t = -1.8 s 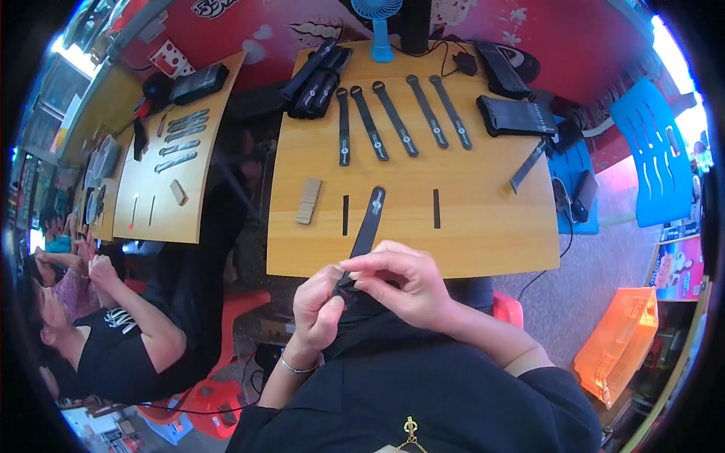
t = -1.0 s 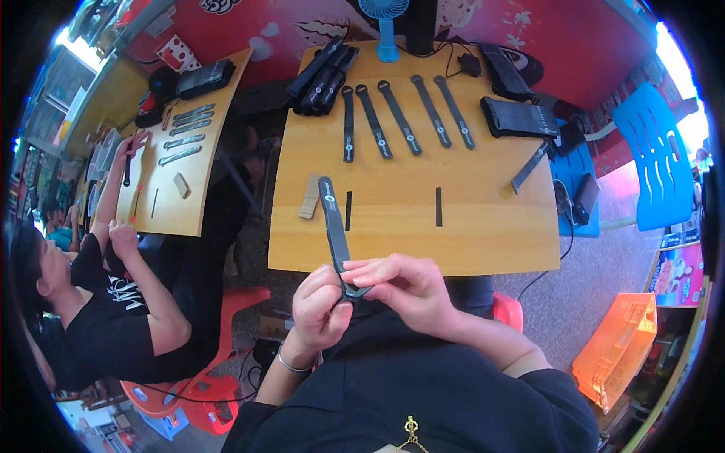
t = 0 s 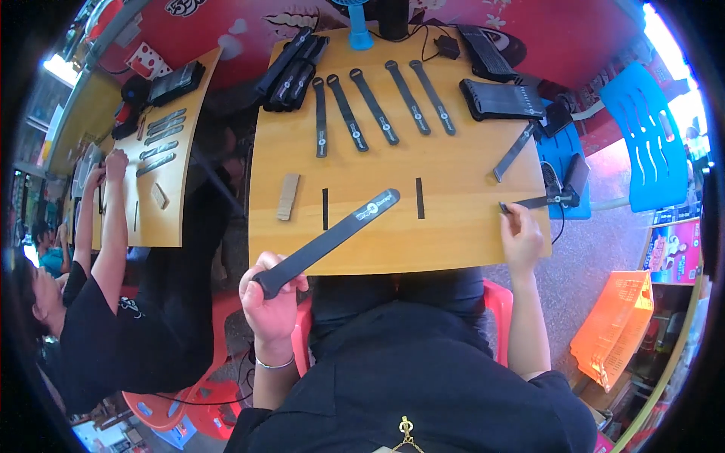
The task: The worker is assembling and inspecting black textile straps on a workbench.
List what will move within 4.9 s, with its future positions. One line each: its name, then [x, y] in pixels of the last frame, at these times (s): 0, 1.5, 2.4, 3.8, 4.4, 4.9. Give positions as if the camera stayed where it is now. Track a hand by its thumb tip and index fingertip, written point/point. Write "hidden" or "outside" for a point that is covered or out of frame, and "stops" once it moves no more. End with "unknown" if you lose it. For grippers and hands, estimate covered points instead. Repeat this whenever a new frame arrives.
black strap with white logo: [328, 240] [361, 272] [343, 248] [326, 249] [304, 250] [313, 237]
black strap with white logo: [537, 203] [524, 211] stops
left hand: [247, 278]/[283, 287] [367, 271]/[350, 277] [346, 266]/[338, 266] [335, 267]/[324, 275] [335, 270]/[321, 284] [339, 262]/[327, 266]
right hand: [510, 214]/[514, 206] [379, 273]/[370, 266] [354, 269]/[356, 262] [340, 269]/[343, 263] [336, 275]/[336, 266] [344, 242]/[342, 244]

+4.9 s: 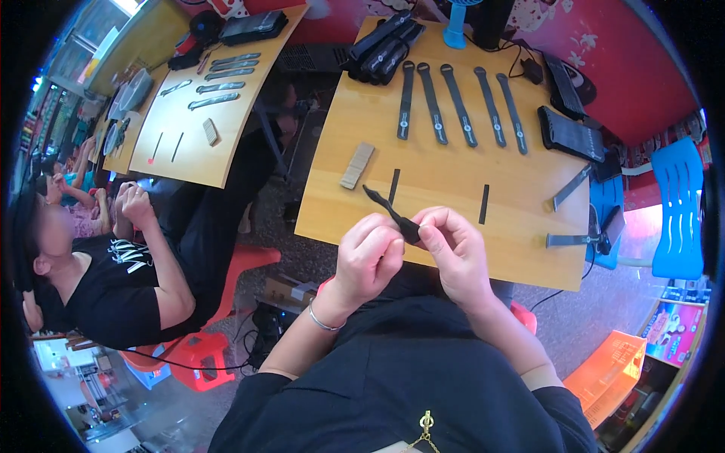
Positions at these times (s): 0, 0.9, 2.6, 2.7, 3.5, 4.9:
black strap with white logo: [392, 212] [352, 213] [418, 262] [419, 261] [446, 249] [426, 219]
left hand: [410, 242]/[397, 243] [331, 185]/[344, 176] [436, 268]/[436, 240] [435, 267]/[436, 240] [444, 250]/[445, 232] [405, 248]/[410, 265]
right hand: [425, 224]/[420, 226] [401, 293]/[402, 260] [457, 257]/[448, 237] [457, 256]/[447, 237] [466, 252]/[463, 233] [422, 254]/[421, 236]

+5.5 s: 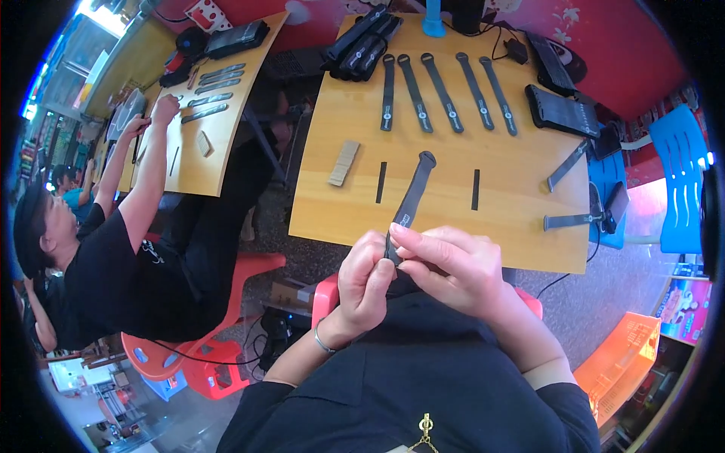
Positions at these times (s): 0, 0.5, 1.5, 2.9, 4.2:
black strap with white logo: [412, 199] [397, 199] [403, 207] [381, 234] [326, 147]
left hand: [391, 255]/[397, 265] [393, 255]/[386, 266] [402, 251]/[381, 258] [289, 249]/[294, 266] [331, 164]/[333, 151]
right hand: [410, 261]/[399, 227] [408, 258]/[395, 227] [399, 255]/[409, 243] [578, 188]/[589, 167] [390, 167]/[379, 158]

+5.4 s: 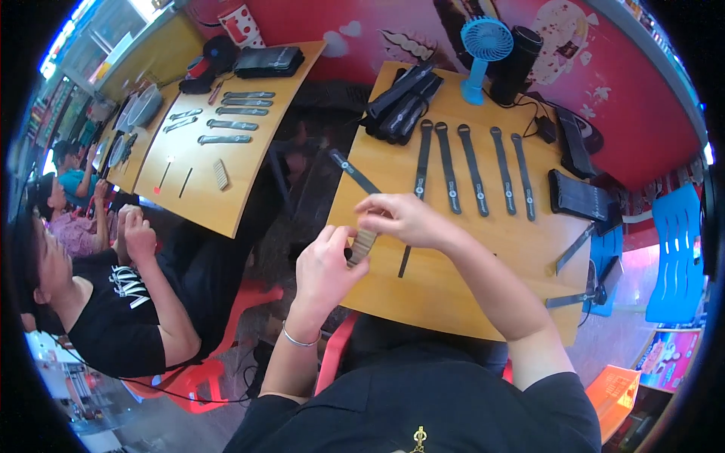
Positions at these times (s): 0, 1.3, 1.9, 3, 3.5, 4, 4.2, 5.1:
black strap with white logo: [360, 179] [372, 192] stops
black strap with white logo: hidden [405, 287] [443, 334] [445, 323] [435, 332] [408, 287] [440, 335] [442, 293]
small tan cardboard strip: [361, 246] [463, 115] stops
left hand: [368, 257]/[356, 232] [368, 253]/[395, 243] [431, 310]/[428, 296] [443, 313]/[447, 299] [412, 298]/[408, 286] [336, 261]/[319, 246] [424, 324]/[415, 300] [441, 317]/[441, 315]
right hand: [373, 215]/[371, 205] [441, 310]/[424, 302] [461, 320]/[455, 303] [462, 313]/[459, 305] [453, 335]/[451, 306] [469, 322]/[457, 308] [461, 328]/[458, 312] [459, 329]/[465, 322]

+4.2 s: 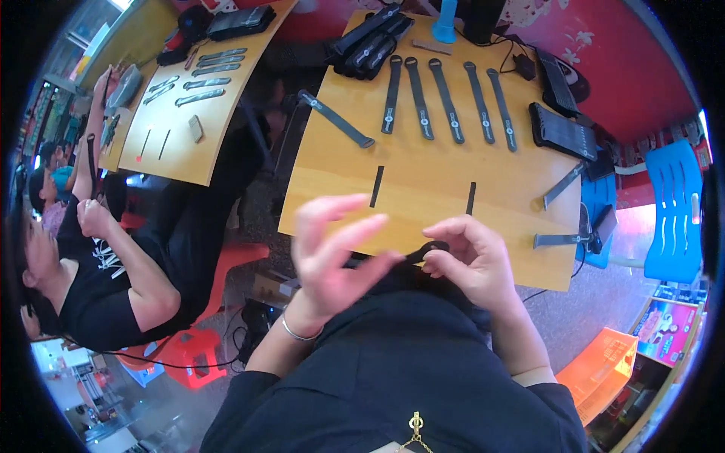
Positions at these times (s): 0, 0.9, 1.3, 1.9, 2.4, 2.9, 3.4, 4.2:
black strap with white logo: [410, 258] [407, 207] [399, 215] [402, 215] [403, 202] [407, 195] stops
left hand: [390, 243]/[373, 208] [410, 238]/[408, 230] [417, 253]/[409, 238] [413, 258]/[404, 245] [408, 249]/[407, 237] [404, 237]/[403, 231] [400, 231]/[399, 226] [389, 226]/[384, 232]
right hand: [434, 250]/[429, 231] [431, 249]/[437, 240] [429, 245]/[432, 233] [422, 251]/[421, 233] [420, 243]/[419, 218] [412, 240]/[411, 223] [411, 234]/[413, 218] [395, 232]/[401, 219]

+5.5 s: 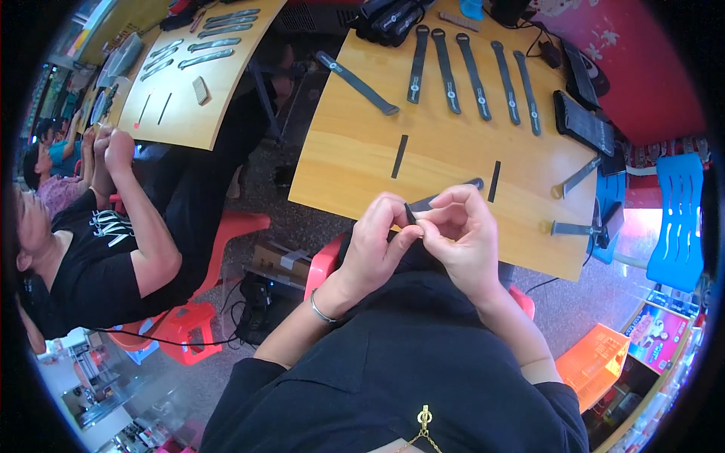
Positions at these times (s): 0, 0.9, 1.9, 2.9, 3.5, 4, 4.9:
black strap with white logo: [436, 200] [449, 210] [450, 207] [434, 225] [470, 217] [492, 230] [475, 225]
left hand: [422, 223]/[406, 220] [416, 226]/[404, 217] [398, 218]/[396, 219] [412, 221]/[414, 236] [452, 250]/[434, 255] [474, 265]/[463, 274] [412, 222]/[401, 246]
right hand: [425, 220]/[439, 199] [422, 218]/[438, 210] [407, 220]/[422, 207] [440, 226]/[458, 208] [450, 259]/[452, 250] [500, 255]/[503, 251] [607, 210]/[606, 201]

